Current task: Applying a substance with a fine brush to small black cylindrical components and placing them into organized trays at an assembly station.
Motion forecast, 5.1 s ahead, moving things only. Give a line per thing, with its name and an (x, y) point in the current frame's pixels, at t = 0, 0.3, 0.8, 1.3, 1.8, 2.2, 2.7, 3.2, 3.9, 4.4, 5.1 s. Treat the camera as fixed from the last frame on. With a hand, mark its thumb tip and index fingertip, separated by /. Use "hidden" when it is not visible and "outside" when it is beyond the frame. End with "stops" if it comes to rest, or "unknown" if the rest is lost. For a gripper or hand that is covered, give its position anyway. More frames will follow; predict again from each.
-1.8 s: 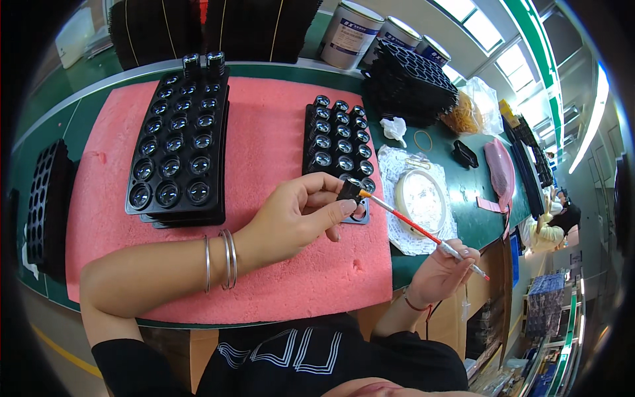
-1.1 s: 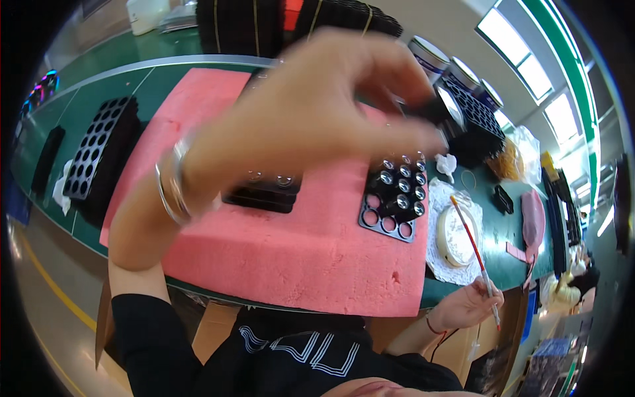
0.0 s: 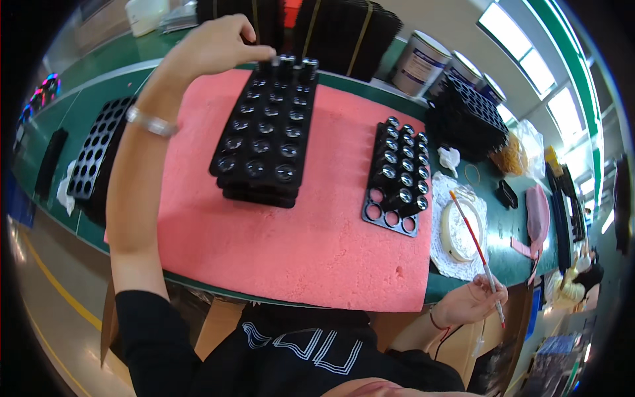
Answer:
fine red-handled brush: (481, 255) (479, 257) (479, 259) (492, 283) (490, 281) (465, 266) (463, 263) (468, 263) (481, 260) stops
small black cylindrical component: (400, 198) (400, 198) (404, 199) (398, 242) (408, 233) (412, 212) (414, 211) (417, 219) (313, 75) (307, 79) (309, 81)
left hand: (275, 56)/(257, 47) (376, 208)/(364, 185) (398, 211)/(391, 192) (383, 249)/(399, 231) (400, 246)/(404, 226) (409, 227)/(400, 214) (409, 228)/(408, 213) (410, 232)/(421, 213) (311, 82)/(299, 68) (306, 85)/(289, 72) (379, 218)/(392, 186)
right hand: (501, 299)/(497, 285) (499, 299)/(495, 286) (500, 302)/(493, 290) (506, 311)/(498, 300) (510, 308)/(500, 296) (501, 304)/(494, 296) (500, 301)/(492, 289) (500, 299)/(494, 288) (503, 299)/(498, 287) (502, 303)/(497, 288) (499, 306)/(496, 290)

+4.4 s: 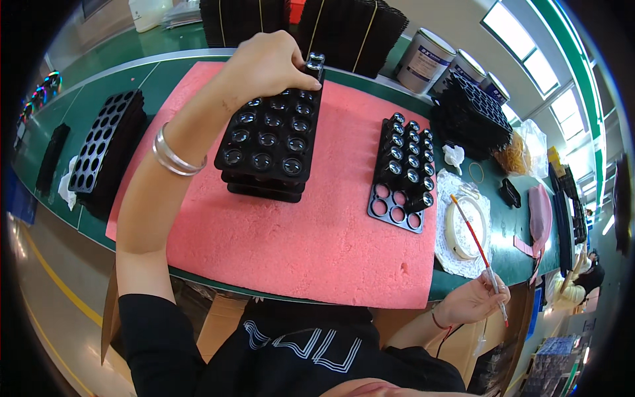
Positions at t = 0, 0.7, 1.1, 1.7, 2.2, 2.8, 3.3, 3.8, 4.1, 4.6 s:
fine red-handled brush: (484, 257) (482, 258) (503, 279) (494, 275) (467, 256) (466, 252) (481, 266) (486, 254) stops
small black cylindrical component: (391, 172) (390, 172) (400, 187) (406, 198) (406, 199) (407, 199) (416, 208) (316, 51) (289, 68) (290, 69)
left hand: (310, 79)/(293, 66) (384, 214)/(397, 182) (388, 204)/(397, 193) (399, 215)/(406, 189) (406, 218)/(401, 203) (405, 213)/(408, 199) (410, 225)/(415, 206) (323, 68)/(309, 49) (284, 78)/(271, 65) (310, 69)/(285, 61)
right hand: (505, 300)/(500, 285) (502, 303)/(500, 287) (517, 304)/(510, 294) (518, 303)/(508, 291) (503, 291)/(497, 280) (502, 287)/(494, 275) (503, 291)/(498, 279) (508, 297)/(502, 281) stops

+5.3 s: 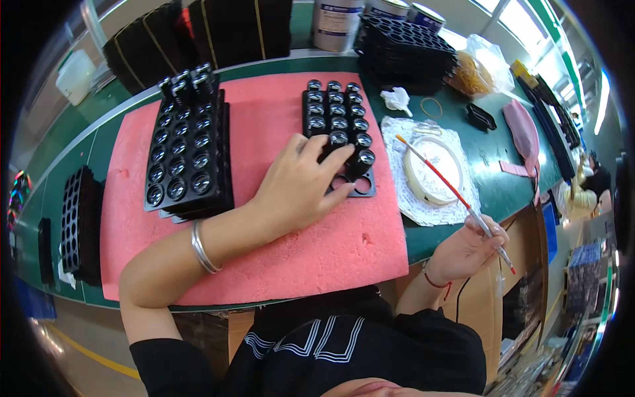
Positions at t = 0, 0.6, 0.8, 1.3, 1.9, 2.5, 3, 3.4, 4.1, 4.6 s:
fine red-handled brush: (463, 201) (482, 219) (478, 219) (439, 204) (442, 200) (459, 196) (458, 194) (458, 199) (464, 197) (484, 217)
small black cylindrical component: (337, 143) (345, 167) (344, 164) (345, 157) (348, 155) (239, 61) (168, 99) (166, 99) stops
small black cylindrical component: (362, 162) (362, 162) (362, 162) (362, 162) (362, 162) (362, 162) (362, 162) (362, 162) (363, 156) (347, 160)
left hand: (347, 186)/(349, 149) (339, 180)/(337, 160) (342, 185)/(338, 157) (347, 177)/(344, 154) (345, 175)/(351, 150) (238, 95)/(224, 62) (168, 112)/(156, 100) (180, 87)/(164, 86) (364, 203)/(371, 167) (346, 179)/(343, 151)
right hand: (503, 244)/(496, 229) (508, 242)/(496, 230) (514, 245)/(499, 234) (496, 245)/(480, 228) (494, 238)/(479, 224) (500, 242)/(490, 223) (500, 235)/(486, 225) (499, 244)/(487, 225) (498, 243)/(489, 226) (510, 236)/(495, 226)

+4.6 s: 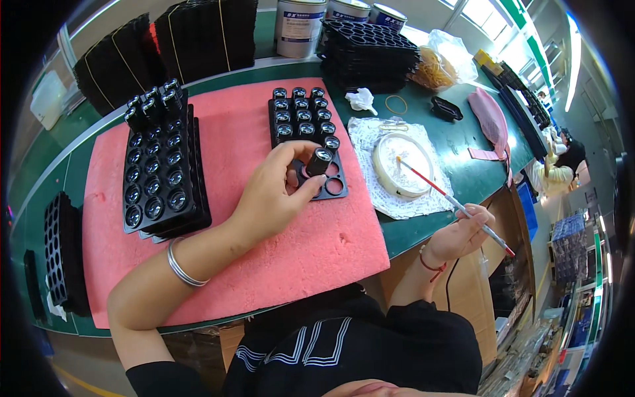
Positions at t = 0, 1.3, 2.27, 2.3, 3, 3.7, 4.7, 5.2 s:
fine red-handled brush: (458, 203) (420, 191) (437, 183) (437, 183) (434, 186) (459, 201) (401, 205) (402, 206)
small black cylindrical component: (319, 163) (326, 161) (177, 112) (176, 112) (170, 116) stops
small black cylindrical component: (330, 145) (330, 145) (330, 145) (330, 145) (330, 149) (297, 194) (299, 183) (298, 188)
left hand: (320, 181)/(314, 154) (327, 183)/(329, 159) (180, 123)/(160, 116) (180, 123)/(159, 117) (346, 204)/(342, 160) (291, 220)/(308, 207) (294, 210)/(305, 202) (294, 216)/(300, 207)
right hand: (487, 218)/(471, 210) (472, 218)/(462, 206) (476, 219)/(465, 207) (477, 219)/(465, 207) (476, 224)/(464, 211) (491, 214)/(475, 206) (466, 226)/(449, 221) (466, 226)/(448, 220)

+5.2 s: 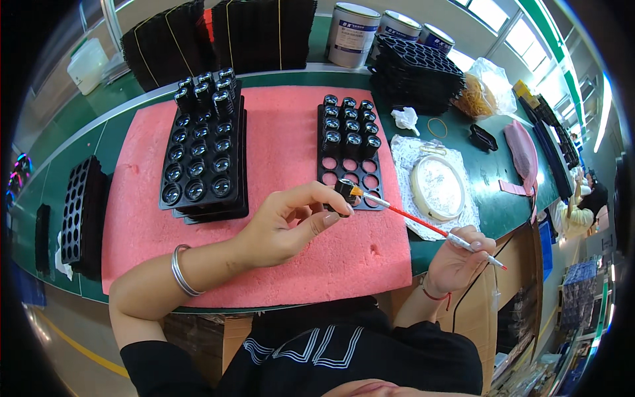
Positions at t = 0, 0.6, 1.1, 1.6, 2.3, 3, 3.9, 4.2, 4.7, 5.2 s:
fine red-handled brush: (432, 227) (440, 224) (450, 219) (453, 217) (454, 216) (471, 211) (486, 228) (480, 229) (428, 242) (424, 242)
small black cylindrical component: (341, 195) (343, 195) (331, 174) (196, 110) stops
small black cylindrical component: (331, 142) (331, 142) (331, 142) (331, 142) (331, 142) (333, 140) (316, 230) (320, 231) (328, 212) (335, 217)
left hand: (333, 221)/(340, 213) (333, 216)/(334, 208) (329, 200)/(318, 145) (194, 122)/(189, 101) (203, 120)/(188, 108) (345, 175)/(342, 145) (312, 242)/(318, 215) (315, 244)/(317, 217) (330, 234)/(321, 215) (328, 241)/(330, 214)
right hand: (488, 255)/(473, 247) (490, 254)/(476, 246) (492, 255)/(481, 244) (493, 253)/(480, 247) (494, 257)/(485, 246) (494, 259)/(489, 239) (508, 246)/(496, 237) (515, 257)/(507, 251) (484, 258)/(471, 254) (480, 260)/(469, 254)

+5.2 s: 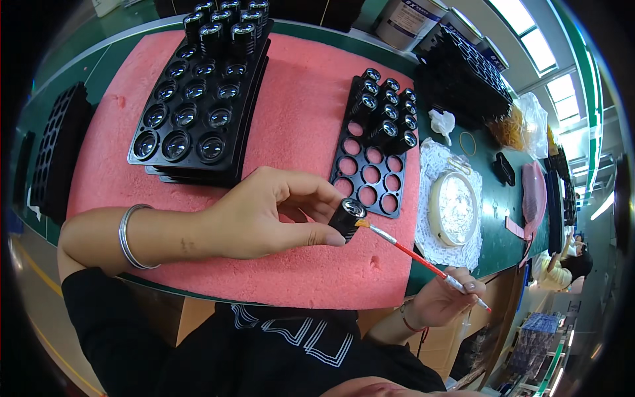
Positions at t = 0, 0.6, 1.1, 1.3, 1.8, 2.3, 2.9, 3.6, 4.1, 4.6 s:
fine red-handled brush: (427, 265) (445, 257) (447, 251) (447, 249) (446, 249) (461, 246) (494, 279) (441, 263) (432, 253) (436, 255)
small black cylindrical component: (346, 218) (364, 285) (175, 34) (183, 39) stops
small black cylindrical component: (385, 134) (385, 134) (385, 134) (385, 134) (385, 134) (383, 132) (352, 201) (360, 203) (359, 194) (364, 204)
left hand: (331, 245)/(340, 212) (330, 294)/(358, 252) (174, 45)/(169, 26) (182, 51)/(171, 39) (185, 53)/(165, 41) (371, 180)/(389, 142) (328, 226)/(350, 218) (349, 228)/(356, 184) (348, 220)/(355, 178) (351, 225)/(368, 182)
right hand: (476, 302)/(468, 294) (476, 306)/(474, 295) (477, 300)/(471, 286) (477, 298)/(471, 286) (476, 301)/(467, 288) (478, 304)/(475, 285) (507, 306)/(499, 290) (482, 305)/(481, 294) (473, 302)/(474, 290) (476, 299)/(474, 287)

